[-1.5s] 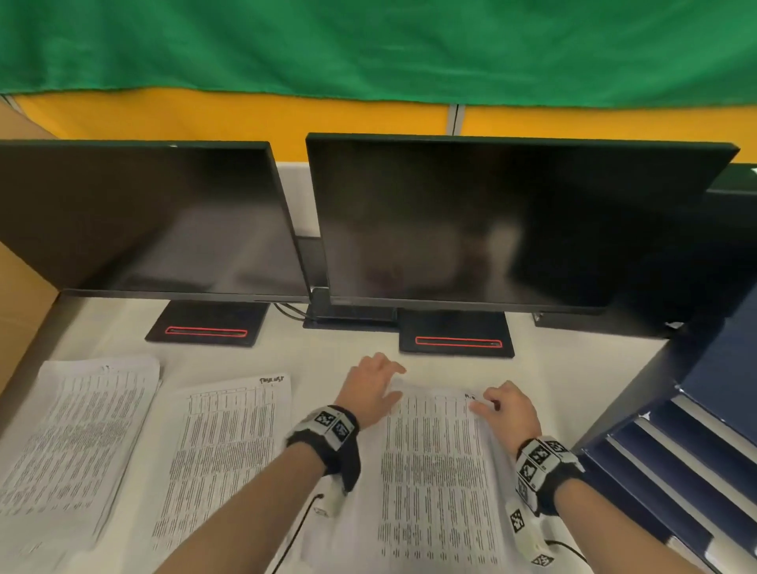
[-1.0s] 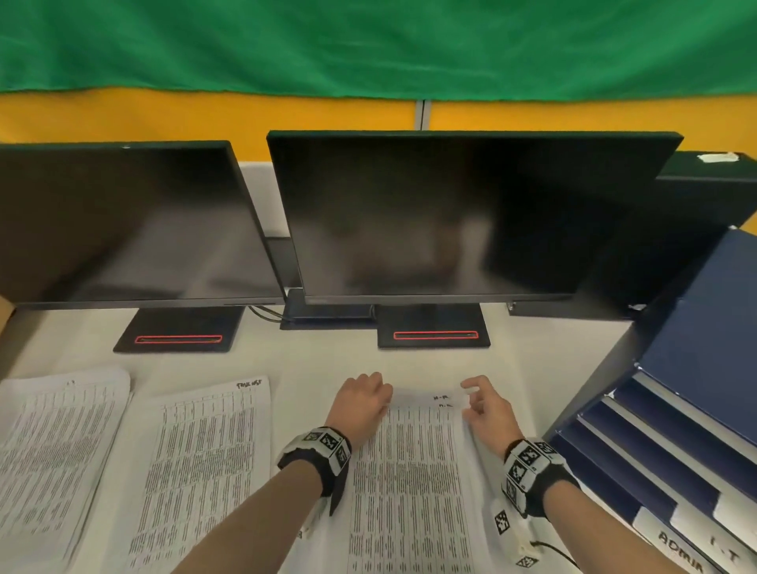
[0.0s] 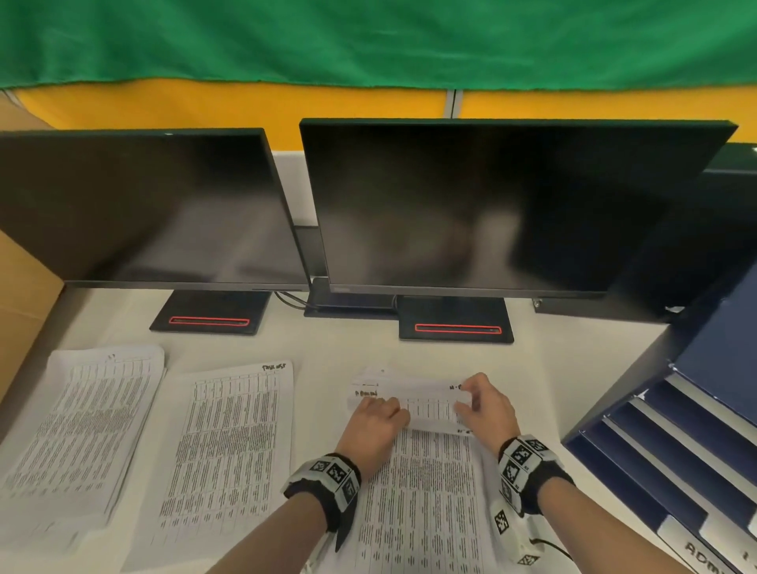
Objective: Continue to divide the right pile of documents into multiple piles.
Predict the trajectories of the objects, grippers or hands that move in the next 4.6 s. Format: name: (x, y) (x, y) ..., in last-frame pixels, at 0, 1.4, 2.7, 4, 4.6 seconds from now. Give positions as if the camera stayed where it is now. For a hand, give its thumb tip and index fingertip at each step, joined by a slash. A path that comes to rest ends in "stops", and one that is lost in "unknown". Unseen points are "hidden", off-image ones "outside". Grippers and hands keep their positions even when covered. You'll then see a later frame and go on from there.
printed sheet marked Task List: hidden (421, 401) (301, 390) (206, 445) (206, 445)
left hand: (382, 447)/(401, 439) (382, 433)/(399, 428) (299, 317)/(307, 302) (385, 405)/(391, 380) (371, 384)/(377, 383)
right hand: (459, 405)/(464, 393) (459, 409)/(461, 385) (470, 434)/(467, 427) (465, 430)/(458, 423) (462, 432)/(456, 419)

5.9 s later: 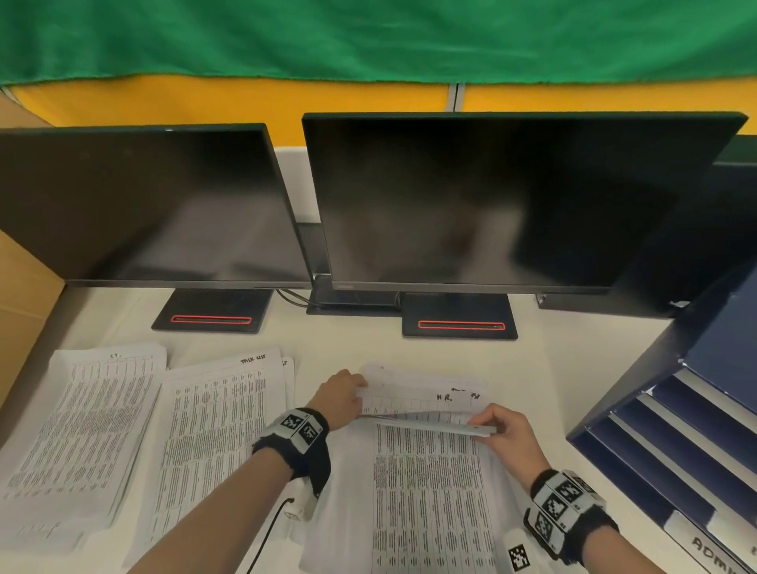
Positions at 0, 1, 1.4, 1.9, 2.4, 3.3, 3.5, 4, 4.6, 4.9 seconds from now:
printed sheet marked Task List: hidden (427, 393) (421, 392) (426, 387) (416, 375) (219, 430) (213, 431) stops
left hand: (359, 394)/(365, 384) (373, 392)/(367, 379) (366, 393)/(349, 399) (367, 377)/(368, 369) (364, 335)/(366, 333) (179, 354)/(163, 340) (280, 341)/(287, 335) (370, 381)/(372, 383) (368, 398)/(372, 380) (377, 391)/(368, 391)
right hand: (470, 435)/(471, 431) (470, 431)/(475, 426) (464, 427)/(469, 407) (465, 424)/(461, 408) (465, 430)/(467, 424) (468, 424)/(471, 420) (465, 425)/(458, 417) (463, 428)/(464, 417) (464, 437)/(458, 432) (466, 442)/(461, 439)

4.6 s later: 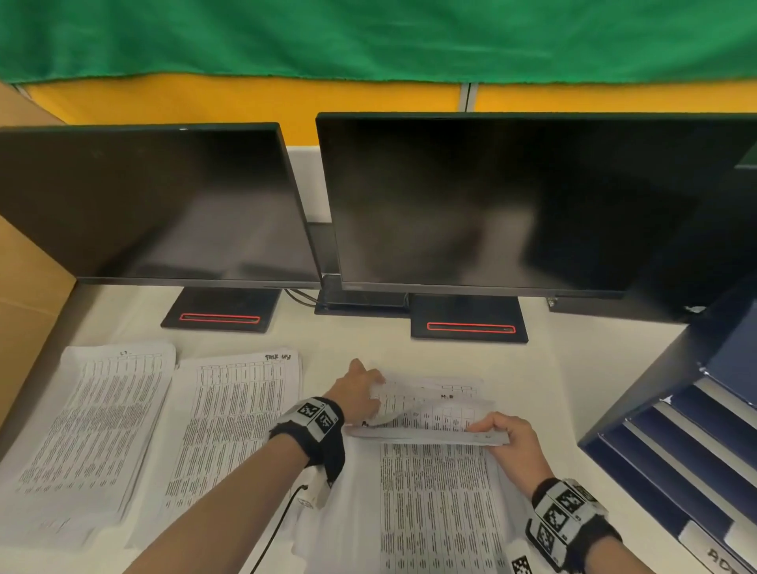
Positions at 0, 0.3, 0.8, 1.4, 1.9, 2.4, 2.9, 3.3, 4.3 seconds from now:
printed sheet marked Task List: hidden hidden (429, 399) (415, 390) (319, 368) (230, 419) (212, 446) stops
left hand: (377, 400)/(380, 382) (385, 393)/(377, 393) (396, 386)/(388, 355) (364, 358)/(361, 357) (265, 334)/(270, 324) (162, 412)/(155, 407) (263, 354)/(259, 341) (373, 388)/(376, 381) (378, 416)/(378, 417)
right hand: (474, 442)/(467, 436) (476, 446)/(471, 444) (466, 436)/(466, 405) (466, 442)/(469, 440) (467, 439)/(474, 436) (466, 433)/(471, 430) (462, 435)/(468, 432) (466, 438)/(471, 410) (466, 445)/(462, 428)

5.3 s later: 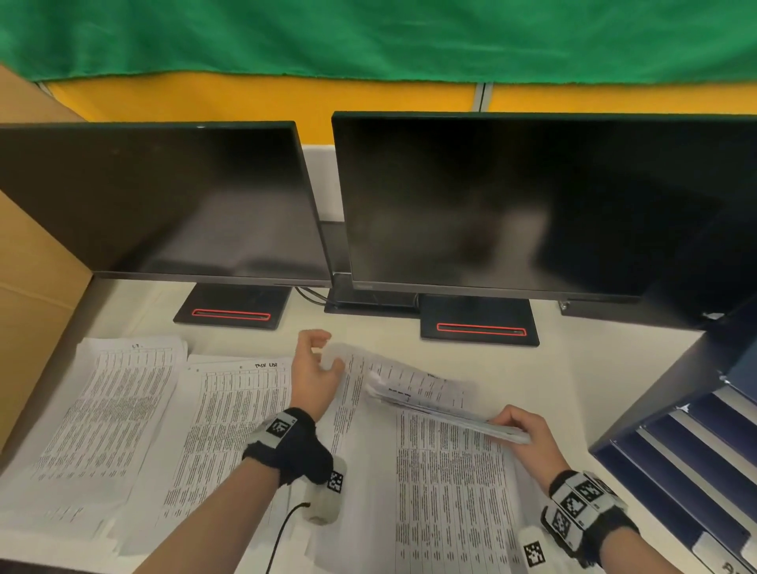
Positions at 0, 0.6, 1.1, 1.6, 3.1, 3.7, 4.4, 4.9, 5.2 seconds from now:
thick stack of printed documents: (438, 488) (436, 488) (430, 480) (399, 469) (329, 478) (361, 470) (359, 471) (348, 477) (346, 476)
printed sheet marked Task List: (361, 396) (258, 360) (232, 430) (193, 431) stops
printed sheet marked H.R.: hidden hidden hidden (399, 457) (385, 462) (501, 476) (516, 474) stops
left hand: (337, 361)/(331, 338) (201, 319)/(204, 324) (185, 386)/(179, 389) (317, 401)/(295, 384) (336, 391)/(331, 381) (333, 378)/(343, 366) (331, 369)/(332, 372) (344, 386)/(348, 392) (343, 388)/(344, 397)
right hand: (486, 435)/(491, 436) (485, 435)/(489, 432) (477, 428)/(480, 424) (446, 407)/(447, 398) (439, 401)/(447, 399) (468, 440)/(497, 404) (436, 410)/(432, 398) (417, 394)/(417, 394) (420, 383)/(435, 393)

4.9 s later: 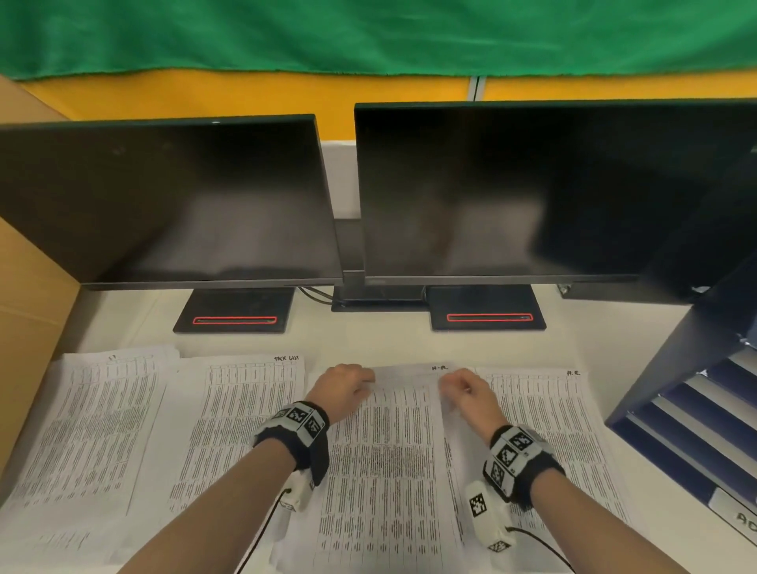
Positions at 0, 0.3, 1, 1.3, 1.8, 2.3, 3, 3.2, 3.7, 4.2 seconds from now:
printed sheet marked H.R.: (420, 379) (421, 380) (457, 443) (487, 458) (537, 464) (544, 454) stops
left hand: (366, 383)/(370, 388) (365, 384)/(367, 394) (358, 381)/(360, 390) (359, 381)/(361, 387) (361, 386)/(363, 388) (341, 410)/(346, 404) (351, 405)/(349, 403) (351, 404)/(348, 402) (363, 390)/(367, 387) (355, 398)/(359, 394)
right hand: (440, 385)/(440, 384) (441, 374)/(459, 382) (451, 429)/(458, 407) (534, 406)/(538, 385) (497, 391)/(493, 369) (438, 390)/(438, 373) (423, 395)/(439, 386) (416, 394)/(441, 389) (422, 372)/(409, 403) (433, 385)/(450, 393)

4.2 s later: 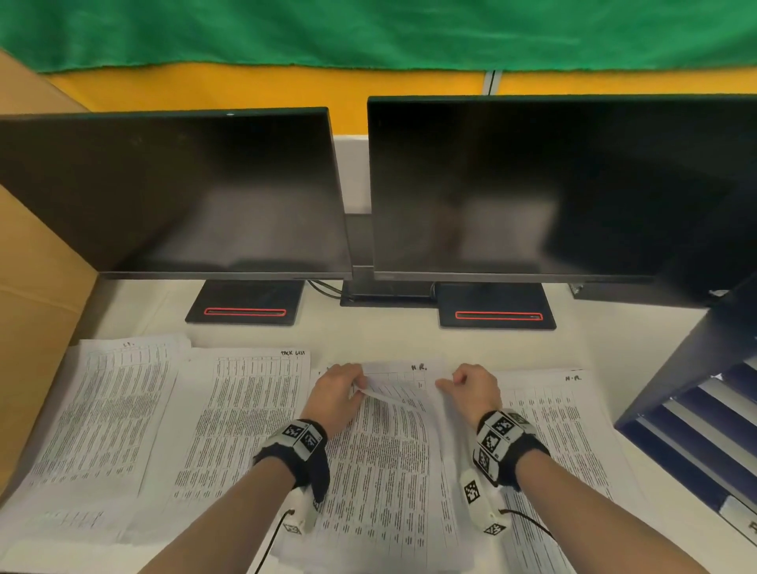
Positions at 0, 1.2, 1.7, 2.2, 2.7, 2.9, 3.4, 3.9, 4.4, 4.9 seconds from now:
printed sheet marked H.R.: (420, 379) (449, 414) (537, 475) (555, 455) (555, 455) (555, 455) (555, 455) (555, 455) (555, 455) hidden
printed sheet marked H.R.: hidden hidden hidden hidden (410, 380) (412, 380) (411, 382) (455, 413) (536, 441) (545, 431)
left hand: (361, 391)/(366, 388) (362, 383)/(366, 381) (369, 380)/(370, 364) (366, 383)/(368, 380) (366, 386)/(371, 382) (364, 385)/(367, 381) stops
right hand: (439, 381)/(456, 390) (442, 407)/(445, 397) (593, 404)/(589, 407) (463, 370)/(465, 352) (416, 394)/(424, 405) (429, 370)/(426, 388) (432, 377)/(438, 382) (483, 399)/(476, 390) (577, 398)/(600, 356) (443, 379)/(448, 384)

